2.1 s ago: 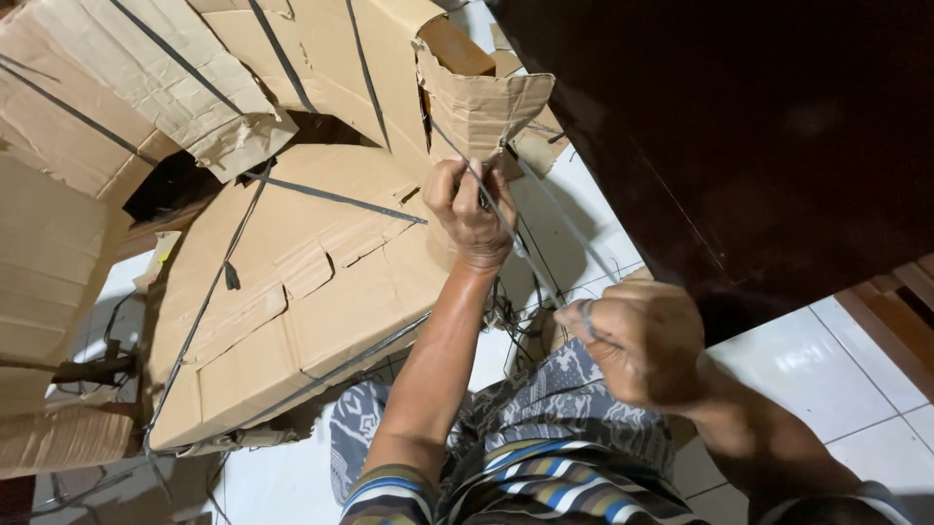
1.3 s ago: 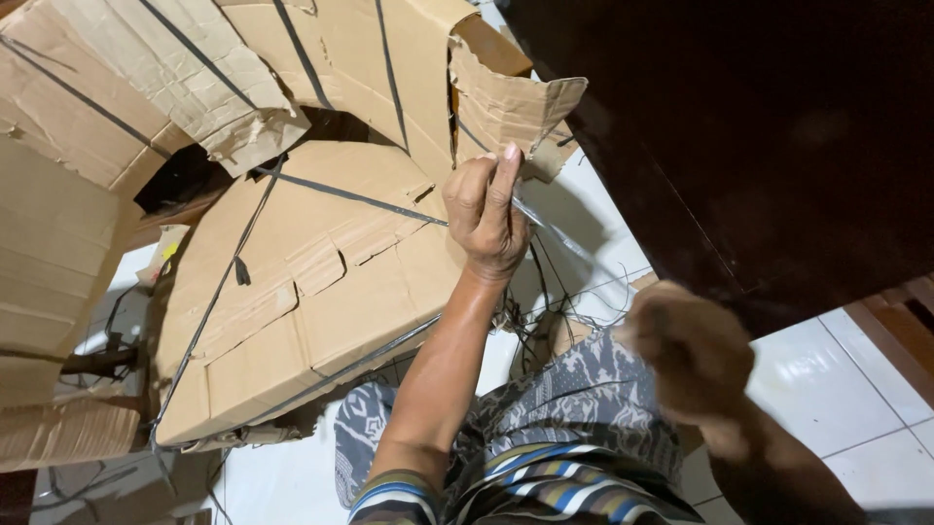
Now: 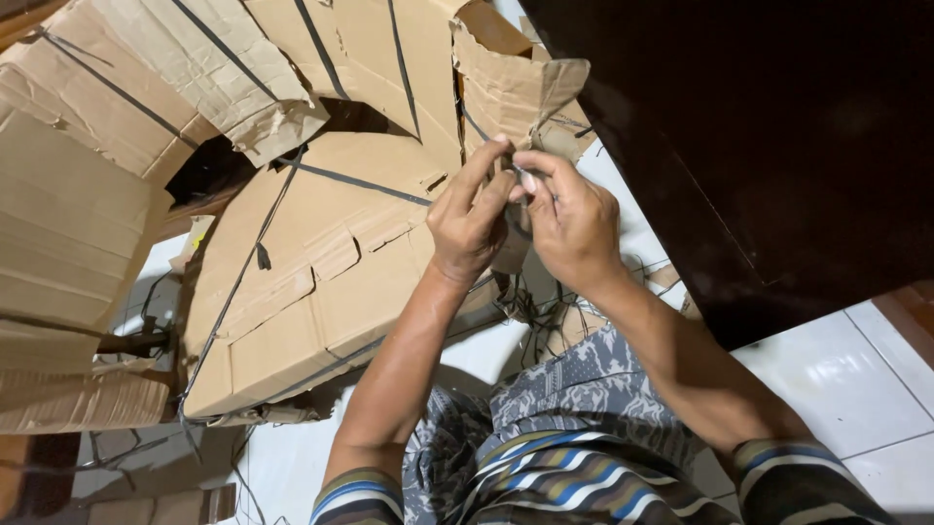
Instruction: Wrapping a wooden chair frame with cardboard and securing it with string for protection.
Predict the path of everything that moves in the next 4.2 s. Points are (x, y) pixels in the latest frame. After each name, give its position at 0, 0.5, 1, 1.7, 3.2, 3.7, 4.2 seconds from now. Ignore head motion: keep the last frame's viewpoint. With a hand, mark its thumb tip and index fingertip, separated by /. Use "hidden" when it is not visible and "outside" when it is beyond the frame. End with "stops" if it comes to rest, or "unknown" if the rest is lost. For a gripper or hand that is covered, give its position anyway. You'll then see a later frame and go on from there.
grey plastic string: (517, 190) (504, 190) (525, 177) (522, 189) (513, 155) (522, 159) (492, 166)
left hand: (524, 186)/(519, 174) (511, 174)/(513, 158) (511, 165)/(511, 163) (506, 186)/(511, 187) (459, 205)/(471, 220) (383, 277)/(411, 295) (426, 192)/(416, 210)
right hand: (535, 179)/(514, 158) (530, 160)/(528, 177) (539, 165)/(545, 191) (526, 184)/(530, 209) (641, 99)/(622, 134) (641, 83)/(634, 116) (537, 142)/(543, 158)

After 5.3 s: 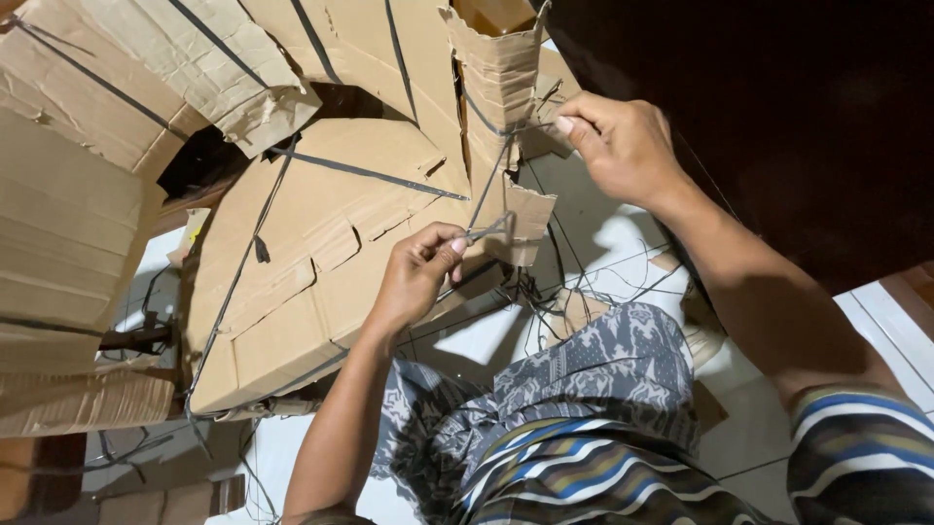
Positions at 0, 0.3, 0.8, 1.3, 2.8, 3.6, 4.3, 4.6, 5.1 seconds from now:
grey plastic string: (511, 136) (513, 135) (517, 136) (515, 140) (513, 133) (507, 142) (498, 151) stops
left hand: (464, 244)/(471, 249) (471, 257)/(482, 259) (535, 278)/(541, 282) (522, 179)/(496, 160) (515, 163)/(505, 180) (517, 162)/(525, 165) (489, 164)/(499, 168) (501, 168)/(506, 169) (489, 168)/(497, 173)
right hand: (560, 119)/(548, 122) (564, 115)/(564, 127) (576, 116)/(574, 136) (571, 113)/(568, 137) (572, 144)/(550, 148) (534, 212)/(499, 145) (531, 165)/(502, 153) (534, 167)/(520, 167) (523, 197)/(522, 187)

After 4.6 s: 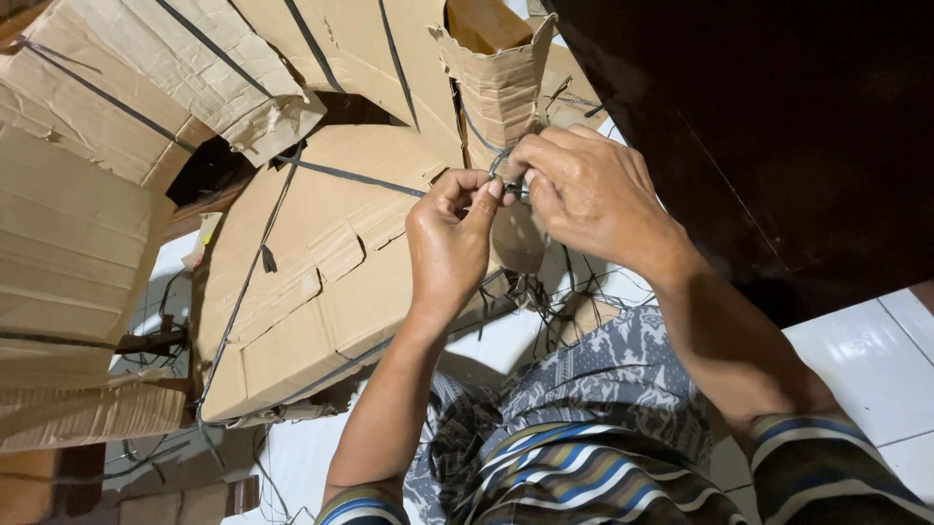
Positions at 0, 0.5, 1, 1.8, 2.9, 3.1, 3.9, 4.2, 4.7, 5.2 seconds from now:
grey plastic string: (499, 163) (500, 164) (503, 165) (511, 161) (511, 167) (509, 165) (510, 147) stops
creased cardboard wrapping sheet: (496, 102) (496, 102) (496, 102) (496, 102) (496, 102) (496, 102) (479, 167) (465, 168) (443, 191) (463, 209)
left hand: (500, 179)/(505, 180) (488, 179)/(497, 184) (490, 180)/(497, 185) (504, 190)/(510, 191) (446, 202)/(459, 220) (431, 181)/(441, 213) (526, 239)/(478, 208) (527, 230)/(488, 209) (535, 251)/(500, 219) (520, 235)/(481, 189)
right hand: (534, 177)/(520, 177) (524, 207)/(523, 197) (522, 193)/(531, 206) (520, 181)/(499, 187) (563, 113)/(567, 135) (567, 97)/(582, 120) (541, 205)/(542, 202) (546, 200)/(557, 183) (495, 216)/(507, 199) (503, 223)/(514, 184)

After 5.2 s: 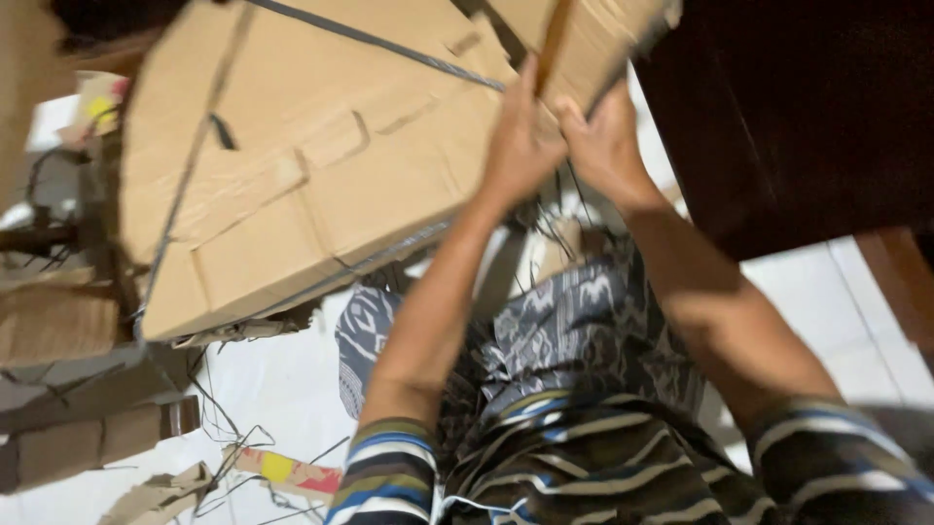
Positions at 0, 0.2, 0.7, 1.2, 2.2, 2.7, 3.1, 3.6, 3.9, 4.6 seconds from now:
grey plastic string: hidden hidden (571, 155) (571, 155) (565, 173) (674, 116) (669, 77) (607, 80) hidden hidden
creased cardboard wrapping sheet: (601, 51) (589, 83) (589, 87) (624, 59) (632, 37) (586, 32) (603, 8) (607, 4) (608, 3) (610, 19)
small cardboard scrap: (558, 248) (558, 248) (558, 248) (576, 245) (597, 281) stops
left hand: (571, 128)/(531, 61) (572, 120)/(533, 72) (573, 132)/(515, 72) (567, 125)/(534, 72) (568, 115)/(552, 77) (553, 137)/(511, 79) (569, 128)/(514, 64) (589, 122)/(524, 55) (549, 94)/(524, 61) (520, 68)/(522, 73)
right hand: (565, 106)/(585, 57) (559, 110)/(556, 90) (627, 162)/(609, 154) (538, 274)/(531, 262) (552, 213)/(565, 205) (658, 136)/(660, 126) (663, 115)/(662, 99) (560, 85)/(555, 89) (541, 91)/(537, 97) (540, 81)/(535, 94)

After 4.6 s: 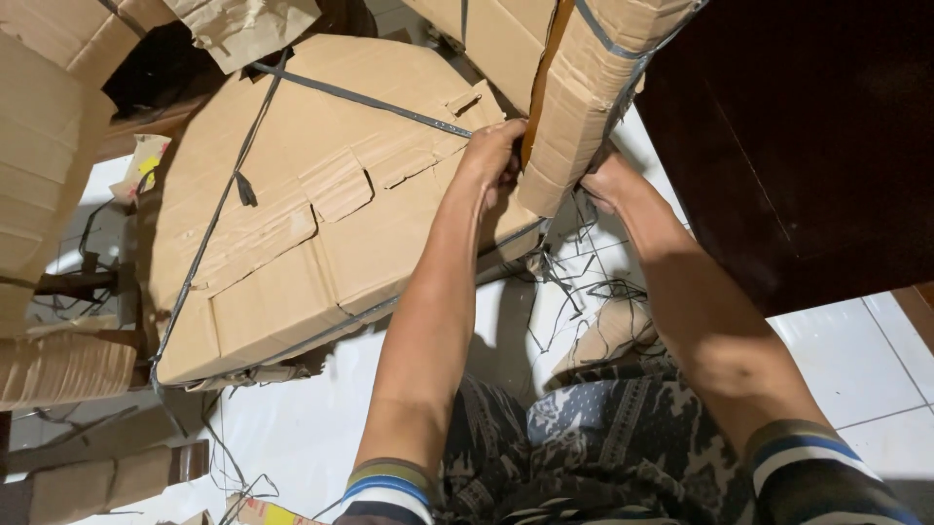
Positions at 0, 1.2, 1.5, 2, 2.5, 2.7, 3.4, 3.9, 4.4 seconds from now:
grey plastic string: hidden (555, 188) (567, 200) (581, 202) (568, 203) (564, 206) (568, 213) (561, 213) (555, 209)
left hand: (527, 125)/(530, 129) (572, 195)/(585, 201) (576, 206)/(588, 209) (578, 211)/(591, 216) (572, 224)/(584, 222) (574, 226)/(583, 216) (556, 215)/(561, 232) (543, 213)/(551, 218) (545, 231)/(544, 223)
right hand: (544, 138)/(540, 149) (624, 201)/(602, 211) (572, 277)/(560, 290) (607, 182)/(613, 187) (600, 240)/(579, 213) (592, 229)/(585, 222) (587, 240)/(571, 226) (585, 233)/(564, 215) (554, 219)/(546, 218)

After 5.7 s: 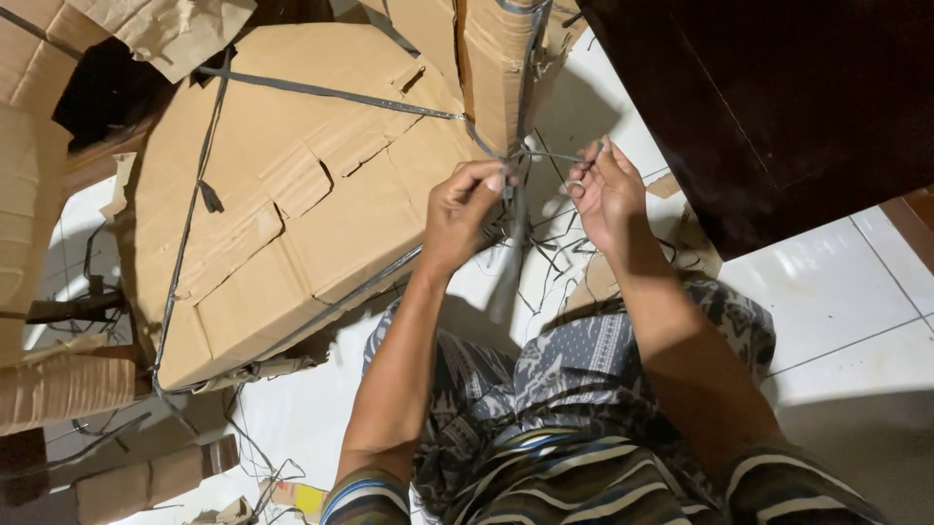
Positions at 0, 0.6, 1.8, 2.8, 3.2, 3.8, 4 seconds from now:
left hand: (501, 179)/(515, 174) (659, 263)/(651, 258) (510, 171)/(508, 182) (527, 161)/(530, 159) (531, 170)/(532, 168) (529, 175)/(523, 178) (519, 166)/(511, 173)
right hand: (607, 139)/(590, 161) (572, 183)/(556, 192) (568, 90)/(542, 86) (538, 163)/(531, 172) (529, 181)/(532, 174) (537, 169)/(541, 166) (532, 173)/(533, 166)

